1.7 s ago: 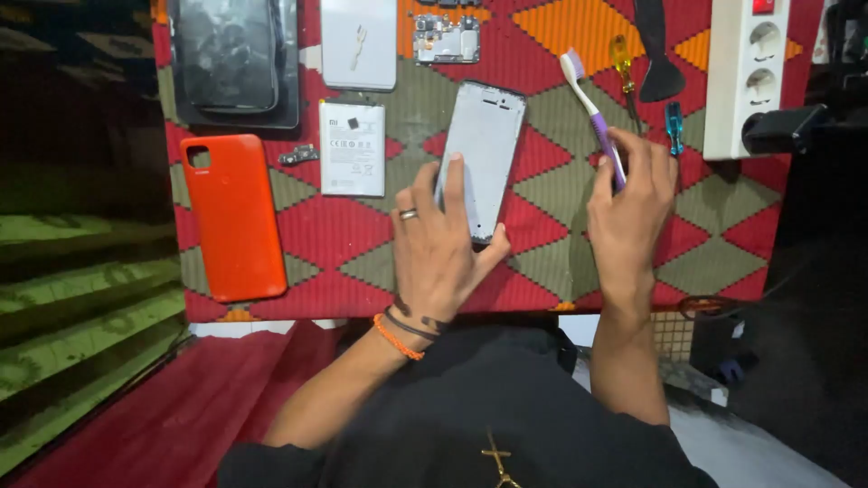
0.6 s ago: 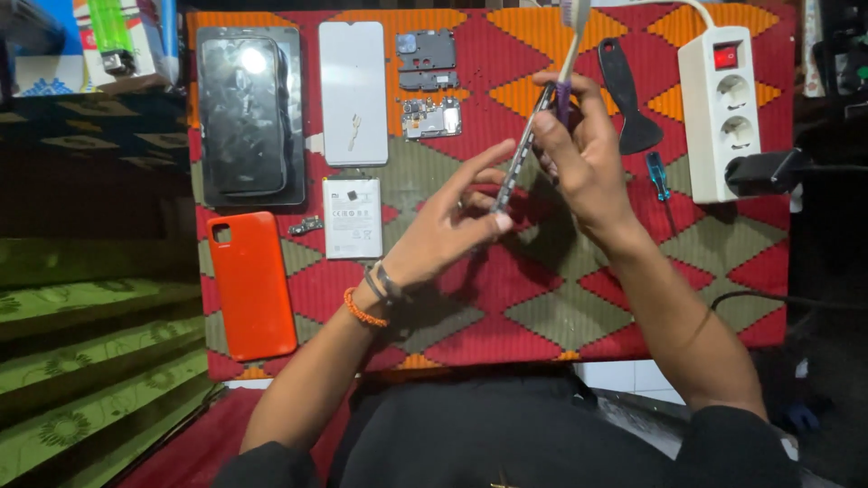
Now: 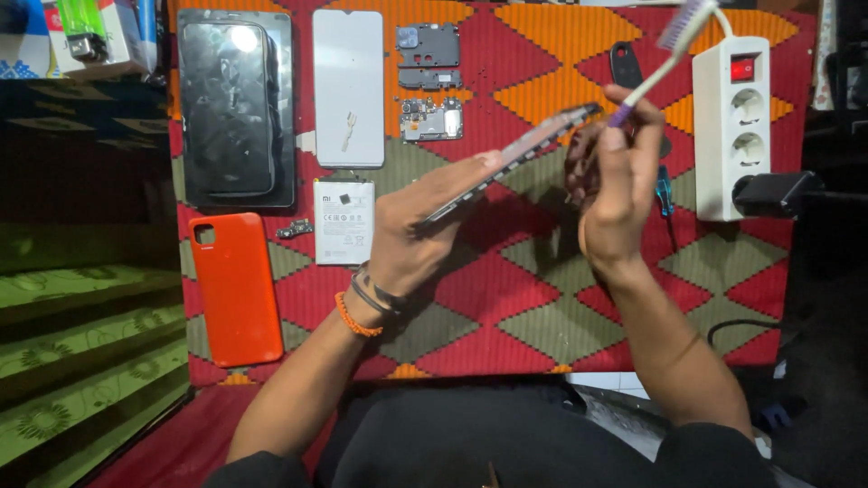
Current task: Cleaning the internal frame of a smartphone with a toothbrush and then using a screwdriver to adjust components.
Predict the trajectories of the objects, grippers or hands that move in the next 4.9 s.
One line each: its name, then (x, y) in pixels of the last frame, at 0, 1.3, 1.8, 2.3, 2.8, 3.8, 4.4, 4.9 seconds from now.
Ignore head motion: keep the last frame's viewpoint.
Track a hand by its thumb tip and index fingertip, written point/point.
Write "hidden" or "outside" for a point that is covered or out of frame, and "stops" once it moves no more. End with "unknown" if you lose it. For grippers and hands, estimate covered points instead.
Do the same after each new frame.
gray smartphone internal frame: (510, 163) (460, 131) (455, 122) (456, 119) (459, 131) (452, 135) (449, 136) (460, 133)
purple and white toothbrush: (627, 107) (536, 160) (476, 213) (472, 211) (548, 149) (498, 192) (500, 189) (553, 152)
left hand: (474, 196)/(486, 166) (440, 172)/(445, 143) (458, 209)/(436, 145) (459, 209)/(436, 142) (434, 172)/(441, 142) (438, 182)/(430, 148) (439, 184)/(429, 150) (429, 174)/(441, 150)
right hand: (609, 130)/(611, 99) (548, 166)/(537, 144) (490, 221)/(475, 204) (481, 221)/(472, 203) (561, 159)/(550, 142) (516, 203)/(503, 194) (522, 201)/(505, 181) (573, 160)/(552, 149)

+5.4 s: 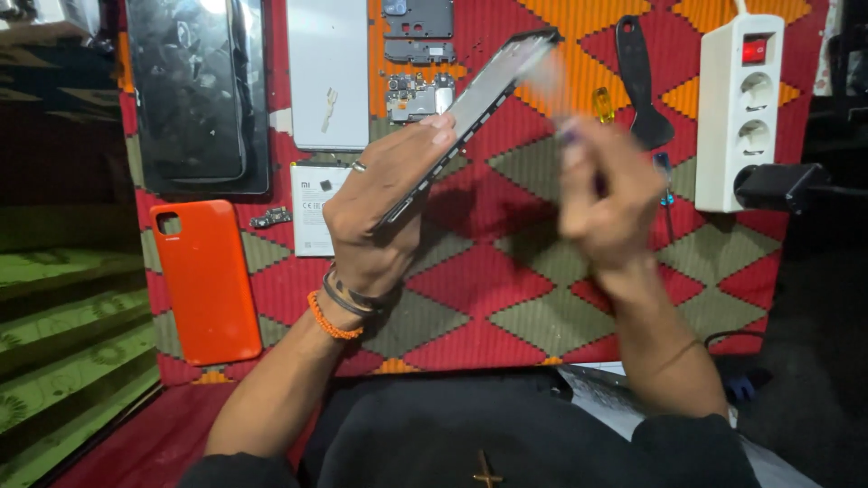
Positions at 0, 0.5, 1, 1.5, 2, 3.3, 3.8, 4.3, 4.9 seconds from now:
purple and white toothbrush: (567, 134) (522, 172) (502, 186) (462, 229) (489, 201) (643, 105) (640, 98) (654, 96) (546, 176)
left hand: (425, 164)/(446, 138) (422, 169)/(443, 143) (437, 169)/(444, 139) (458, 197)/(452, 145) (455, 197)/(449, 142) (415, 164)/(444, 137) (423, 168)/(448, 145) (424, 168)/(451, 145) (430, 170)/(453, 147)
right hand: (579, 147)/(568, 122) (541, 177)/(528, 178) (522, 196)/(508, 194) (487, 226)/(477, 214) (505, 209)/(495, 196) (652, 124)/(625, 95) (643, 119)/(614, 91) (660, 114)/(636, 81) (574, 200)/(557, 210)

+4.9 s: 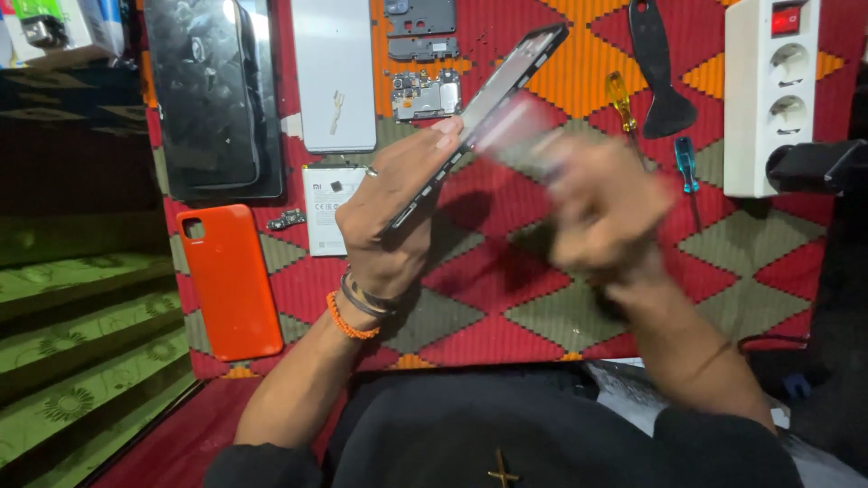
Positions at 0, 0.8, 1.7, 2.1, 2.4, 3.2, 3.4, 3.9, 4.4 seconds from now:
gray smartphone internal frame: (475, 125) (463, 124) (458, 132) (467, 128) (476, 122) (468, 116) (466, 112) (476, 116) (478, 116)
purple and white toothbrush: (553, 168) (630, 78) (566, 131) (523, 167) (614, 120) (532, 141) (612, 103) (592, 106) (613, 102)
left hand: (432, 167)/(450, 144) (432, 168)/(440, 139) (430, 182)/(431, 151) (434, 184)/(420, 147) (443, 185)/(430, 142) (449, 181)/(433, 132) (448, 178)/(429, 128) (457, 184)/(441, 133) (457, 180)/(446, 146)
right hand: (583, 191)/(566, 203) (644, 97)/(625, 73) (586, 147)/(567, 131) (541, 178)/(533, 167) (634, 136)/(606, 115) (543, 155)/(529, 157) (610, 124)/(596, 96) (601, 123)/(589, 104) (620, 117)/(607, 96)

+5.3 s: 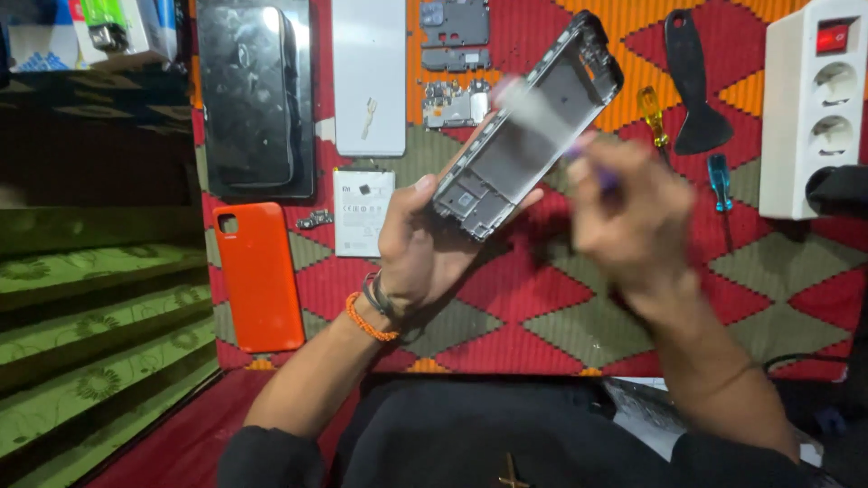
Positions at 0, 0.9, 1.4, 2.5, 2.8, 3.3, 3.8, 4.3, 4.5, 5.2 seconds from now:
purple and white toothbrush: (574, 152) (539, 185) (546, 178) (525, 205) (543, 187) (530, 198) (651, 111) (704, 84) (619, 135) (710, 88)
left hand: (430, 174)/(491, 131) (420, 181)/(486, 136) (426, 182)/(489, 128) (484, 249)/(484, 202) (488, 239)/(487, 207) (492, 225)/(498, 194) (495, 234)/(499, 201) (490, 227)/(490, 155) (491, 222)/(486, 148) (485, 212)/(485, 151)
right hand: (579, 162)/(586, 150) (549, 199)/(551, 182) (554, 189)/(553, 179) (537, 216)/(533, 205) (551, 199)/(552, 184) (549, 210)/(541, 199) (654, 121)/(666, 109) (710, 88)/(719, 84) (619, 147)/(634, 137) (714, 104)/(727, 93)

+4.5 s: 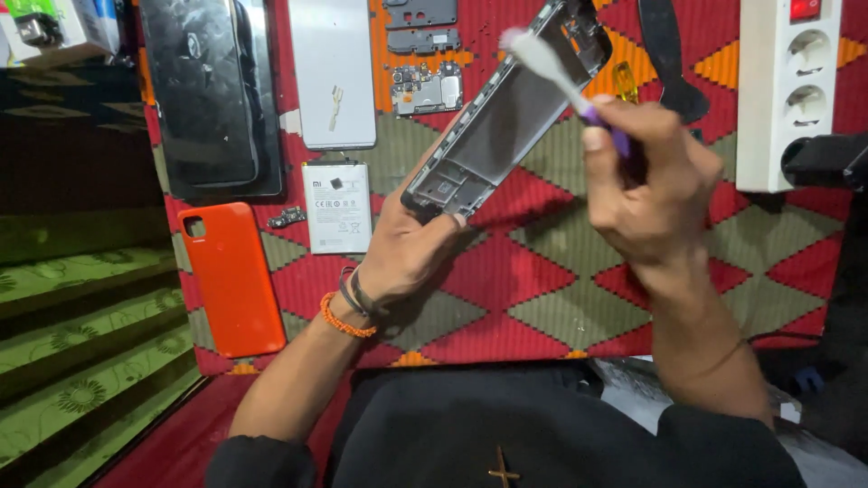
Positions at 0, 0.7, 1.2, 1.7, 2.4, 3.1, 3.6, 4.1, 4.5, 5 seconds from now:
gray smartphone internal frame: (506, 107) (503, 107) (502, 116) (497, 108) (493, 127) (486, 120) (477, 116) (469, 115) (479, 120) (549, 137)
purple and white toothbrush: (591, 114) (682, 60) (640, 96) (609, 108) (628, 108) (640, 86) (590, 89) (605, 79) (612, 86) (677, 85)
left hand: (466, 211)/(457, 133) (459, 201)/(456, 137) (465, 198)/(467, 135) (459, 184)/(473, 123) (450, 186)/(471, 147) (433, 181)/(455, 147) (429, 186)/(446, 147) (423, 188)/(438, 145) (443, 195)/(449, 153) (523, 219)/(539, 176)
right hand: (592, 126)/(607, 116) (686, 78)/(699, 65) (647, 110)/(658, 89) (616, 120)/(627, 109) (633, 123)/(648, 102) (642, 107)/(654, 95) (597, 100)/(600, 91) (608, 90)/(615, 81) (617, 97)/(613, 95) (631, 105)/(623, 96)

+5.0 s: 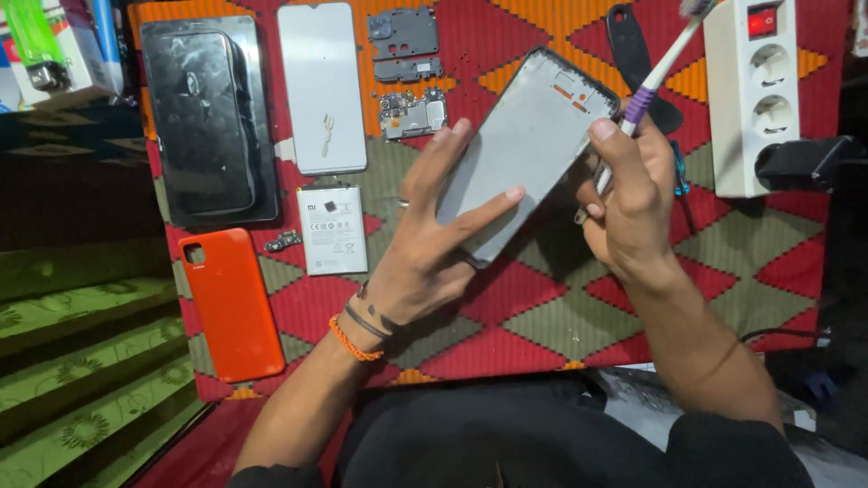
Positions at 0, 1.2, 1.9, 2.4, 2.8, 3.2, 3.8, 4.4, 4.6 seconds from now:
gray smartphone internal frame: (525, 156) (456, 198) (460, 190) (465, 197) (467, 196) (465, 197) (469, 192) (460, 186) (461, 184)
purple and white toothbrush: (640, 103) (582, 144) (625, 146) (588, 154) (581, 161) (615, 98) (619, 111) (594, 153) (630, 169)
left hand: (506, 234)/(515, 192) (465, 269)/(456, 174) (473, 254)/(448, 171) (482, 259)/(456, 175) (480, 253)/(457, 172) (479, 255)/(456, 173) (483, 248)/(460, 171) (476, 248)/(450, 169) (473, 249)/(449, 165)
right hand: (599, 123)/(592, 115) (587, 150)/(558, 152) (635, 155)/(600, 148) (589, 163)/(565, 155) (590, 170)/(563, 167) (620, 115)/(600, 93) (635, 121)/(621, 103) (614, 158)/(588, 157) (654, 173)/(620, 169)

